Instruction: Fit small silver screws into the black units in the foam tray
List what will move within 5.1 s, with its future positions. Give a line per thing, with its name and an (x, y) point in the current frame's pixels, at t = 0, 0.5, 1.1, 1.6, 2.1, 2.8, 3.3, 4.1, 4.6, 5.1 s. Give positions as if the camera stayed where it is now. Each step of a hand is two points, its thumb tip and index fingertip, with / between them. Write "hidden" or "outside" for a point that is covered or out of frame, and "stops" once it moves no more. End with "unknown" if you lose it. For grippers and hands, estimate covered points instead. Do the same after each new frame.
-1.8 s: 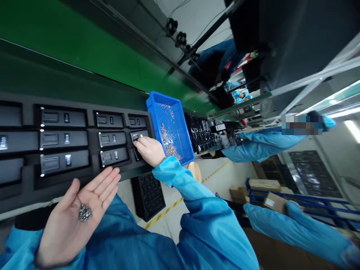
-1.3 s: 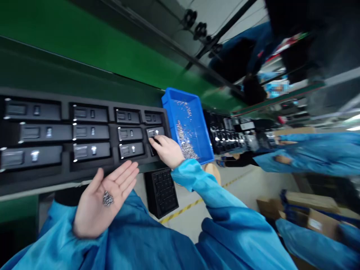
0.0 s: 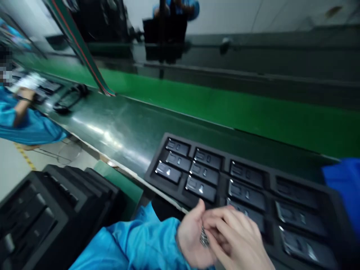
bunch of small silver screws: (204, 238) (205, 231) (204, 236) (207, 232) (208, 227) (206, 232) (211, 238) (209, 237) (208, 231) (205, 233)
left hand: (198, 195)/(235, 210) (210, 202)/(239, 233) (219, 214)/(243, 219) (220, 211)/(239, 215) (218, 206)/(241, 212) (210, 200)/(239, 210) (216, 205)/(243, 207) (219, 208)/(244, 217) (216, 205)/(245, 215) (214, 204)/(240, 215)

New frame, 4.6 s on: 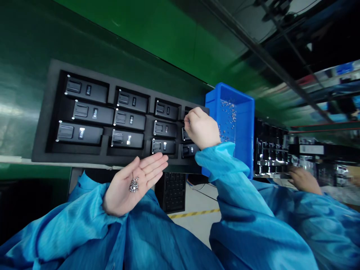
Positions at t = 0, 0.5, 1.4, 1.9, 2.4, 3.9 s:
left hand: (140, 156)/(162, 153) (138, 156)/(159, 154) (130, 154)/(157, 149) (132, 151)/(159, 149) (130, 149)/(157, 148) (133, 152)/(156, 147)
right hand: (189, 119)/(185, 121) (192, 131)/(182, 122) (142, 174)/(140, 178) (190, 134)/(189, 135) (191, 110)/(188, 111) (196, 119)/(186, 107)

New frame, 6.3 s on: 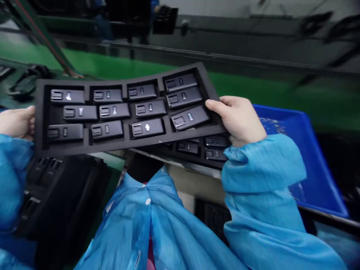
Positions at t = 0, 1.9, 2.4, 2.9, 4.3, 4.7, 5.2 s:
bunch of small silver screws: hidden hidden hidden (151, 146) (171, 163) stops
black foam tray of black units: (127, 111) (184, 136) (171, 125) stops

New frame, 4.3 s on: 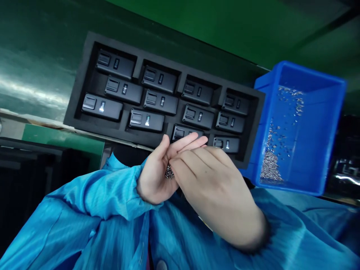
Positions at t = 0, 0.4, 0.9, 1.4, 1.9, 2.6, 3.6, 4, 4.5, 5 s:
bunch of small silver screws: (169, 172) (170, 180) (174, 177) (181, 175) (188, 177) (175, 174) (170, 174) (169, 171) (170, 174) (170, 174)
left hand: (167, 134)/(200, 134) (191, 153)/(211, 154) (194, 155)/(199, 154) (204, 159)/(201, 160) (207, 157)/(201, 162) (187, 153)/(203, 162) (179, 151)/(195, 162) (174, 145)/(201, 151) (168, 140)/(204, 143) (169, 142)/(204, 143)
right hand: (180, 164)/(177, 173) (204, 154)/(198, 156) (202, 164)/(195, 155) (214, 172)/(206, 154) (214, 162)/(214, 164) (234, 149)/(232, 152) (217, 149)/(221, 142) (226, 144)/(232, 140) (184, 168)/(182, 172) (180, 166)/(180, 174)

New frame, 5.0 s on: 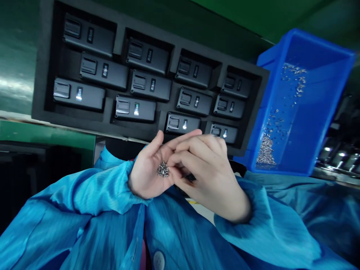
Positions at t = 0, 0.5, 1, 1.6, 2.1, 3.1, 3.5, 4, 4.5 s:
bunch of small silver screws: (163, 170) (158, 169) (156, 169) (155, 166) (158, 167) (161, 166) (160, 168) (155, 169) (151, 169)
left hand: (161, 133)/(200, 133) (158, 130)/(198, 135) (155, 130)/(195, 135) (151, 128)/(191, 131) (154, 130)/(190, 130) (162, 131)/(194, 128) (162, 130)/(197, 133) (159, 131)/(196, 135) (156, 131)/(193, 135)
right hand: (175, 160)/(174, 169) (232, 122)/(230, 124) (220, 118)/(217, 121) (222, 134)/(214, 121) (163, 158)/(163, 160) (173, 152)/(171, 156) (230, 109)/(223, 112) (220, 110)/(218, 118) (221, 120)/(209, 112)

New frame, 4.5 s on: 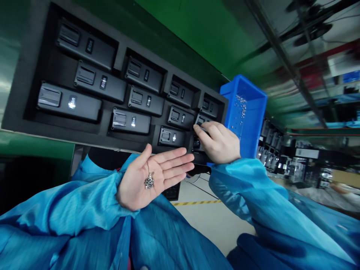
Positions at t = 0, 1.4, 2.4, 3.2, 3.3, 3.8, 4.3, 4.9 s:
left hand: (152, 144)/(186, 149) (144, 139)/(178, 139) (146, 139)/(180, 143) (145, 137)/(180, 141) (145, 137)/(180, 141) (140, 136)/(179, 138) (139, 135)/(175, 135) (145, 136)/(181, 136)
right hand: (201, 134)/(192, 127) (161, 166)/(159, 169) (213, 115)/(213, 116) (205, 116)/(199, 116) (205, 118)/(198, 116) (184, 150)/(181, 148) (156, 169)/(153, 174) (168, 163)/(165, 164)

